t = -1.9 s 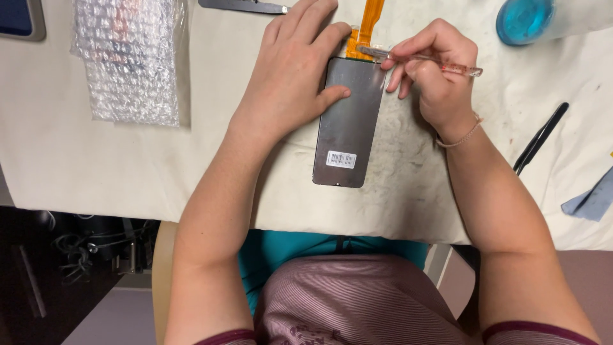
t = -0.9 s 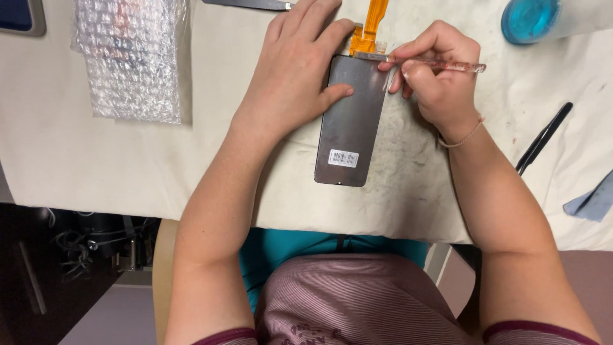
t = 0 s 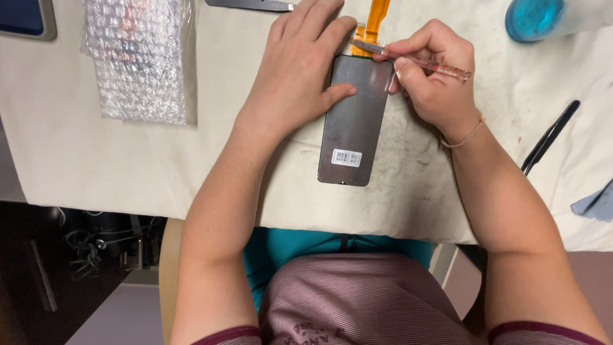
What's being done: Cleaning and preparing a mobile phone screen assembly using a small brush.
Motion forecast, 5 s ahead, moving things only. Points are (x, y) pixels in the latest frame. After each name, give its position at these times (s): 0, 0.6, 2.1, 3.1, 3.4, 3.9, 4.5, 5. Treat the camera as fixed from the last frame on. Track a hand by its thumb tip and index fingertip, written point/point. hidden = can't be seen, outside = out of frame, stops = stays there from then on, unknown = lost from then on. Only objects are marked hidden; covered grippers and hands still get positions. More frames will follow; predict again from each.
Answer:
small brush with clear pink handle: (414, 60) (420, 59) (425, 46) (432, 48) (436, 52) (438, 46) (434, 45) (443, 36)
left hand: (356, 95)/(352, 27) (354, 95)/(353, 27) (360, 96)/(348, 36) (354, 97)/(358, 42) stops
right hand: (401, 58)/(396, 55) (409, 59)/(402, 57) (414, 41)/(412, 39) (419, 49)/(416, 44) (423, 56)/(415, 49) (425, 50)/(420, 47) (426, 46)/(416, 42) (429, 38)/(426, 32)

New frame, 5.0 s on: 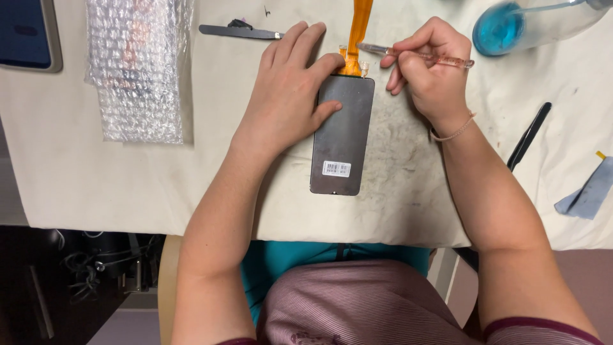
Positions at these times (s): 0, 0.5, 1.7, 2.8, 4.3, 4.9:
phone screen assembly with orange flex cable: (343, 133) (342, 134) (341, 134) (341, 134) (337, 144) (338, 149)
small brush with clear pink handle: (417, 56) (418, 50) (409, 50) (413, 43) stops
left hand: (339, 109)/(338, 65) (338, 110)/(337, 64) (337, 108)/(336, 63) (337, 107)/(339, 64) (344, 127)/(343, 70) (344, 132)/(341, 74)
right hand: (405, 57)/(401, 52) (406, 47)/(405, 45) (399, 54)/(392, 51) (399, 43)/(395, 38) (398, 42)/(395, 39) (402, 44)/(395, 43)

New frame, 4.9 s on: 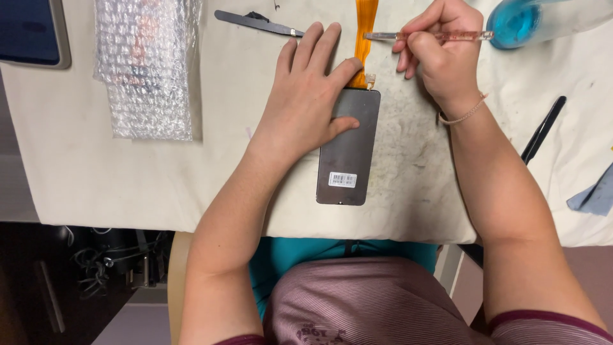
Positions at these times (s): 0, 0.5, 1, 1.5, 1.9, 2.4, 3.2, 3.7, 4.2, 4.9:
small brush with clear pink handle: (429, 36) (434, 31) (430, 38) (428, 36) (424, 37) (422, 30) (408, 31) (411, 29) (414, 19) (421, 30)
right hand: (414, 37)/(408, 36) (419, 32)/(408, 29) (418, 39)/(412, 27) (417, 36)/(410, 33) (410, 35)/(406, 34) (411, 26)/(404, 28) (398, 33)/(390, 24) (409, 32)/(392, 19) (409, 20)/(391, 2) (424, 38)/(402, 24)

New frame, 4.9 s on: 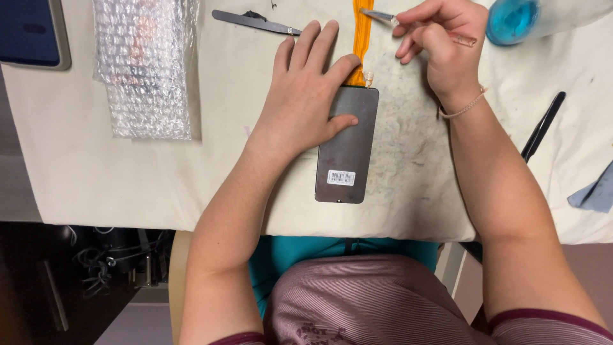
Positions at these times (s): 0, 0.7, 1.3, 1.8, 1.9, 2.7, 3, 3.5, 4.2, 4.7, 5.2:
small brush with clear pink handle: (420, 27) (423, 22) (419, 14) (421, 37) (432, 51) outside (597, 68) (590, 69) stops
blue double-ended brush: hidden hidden hidden hidden hidden outside outside (599, 21) (442, 71) (425, 70) (417, 77)
left hand: (354, 125)/(352, 65) (354, 126)/(352, 65) (354, 125)/(352, 64) (355, 125)/(353, 46) (363, 124)/(350, 33) (353, 72)/(344, 40) (351, 72)/(331, 71) (351, 104)/(341, 69) (348, 108)/(339, 67) (351, 108)/(329, 28) (351, 105)/(299, 14)
right hand: (422, 35)/(400, 21) (423, 29)/(405, 16) (417, 20)/(403, 5) (418, 40)/(417, 38) (430, 56)/(425, 54) outside outside outside (398, 64)/(390, 65) (381, 69)/(370, 72) (374, 80)/(363, 80)

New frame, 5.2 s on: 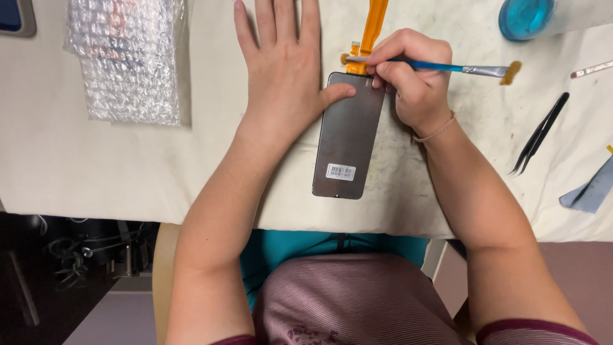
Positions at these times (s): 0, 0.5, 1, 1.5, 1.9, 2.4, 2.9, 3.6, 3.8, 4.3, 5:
blue double-ended brush: (431, 66) (435, 63) (440, 54) (441, 53) (449, 50) (456, 49) (465, 44) (467, 38) (462, 44) (458, 43) (463, 38)
left hand: (355, 93)/outside (353, 91)/(307, 52) (352, 92)/(309, 55) (352, 91)/(309, 52) (351, 91)/(309, 51) (351, 90)/(309, 52) (350, 90)/(309, 49) stops
right hand: (384, 66)/(372, 66) (386, 64)/(378, 65) (393, 51)/(383, 51) (390, 61)/(381, 61) (397, 67)/(387, 66) (410, 64)/(390, 62) (412, 60)/(392, 56) (410, 55)/(394, 53) (406, 56)/(391, 52) (407, 48)/(389, 45) (412, 40)/(395, 37)

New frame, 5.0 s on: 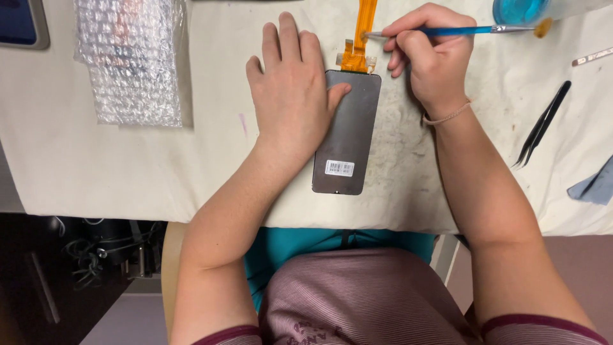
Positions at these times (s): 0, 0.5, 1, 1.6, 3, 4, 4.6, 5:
blue double-ended brush: (454, 31) (447, 30) (449, 32) (450, 33) (442, 26) (432, 25) (430, 26) (430, 35)
left hand: (346, 87)/(303, 45) (347, 89)/(302, 45) (346, 88)/(302, 43) (342, 92)/(299, 54) (370, 106)/(349, 43) stops
right hand: (403, 36)/(387, 33) (400, 41)/(394, 33) (415, 39)/(400, 35) (419, 35)/(415, 36) (417, 21)/(411, 20) (422, 21)/(406, 6) (418, 23)/(403, 10) (414, 34)/(399, 24)

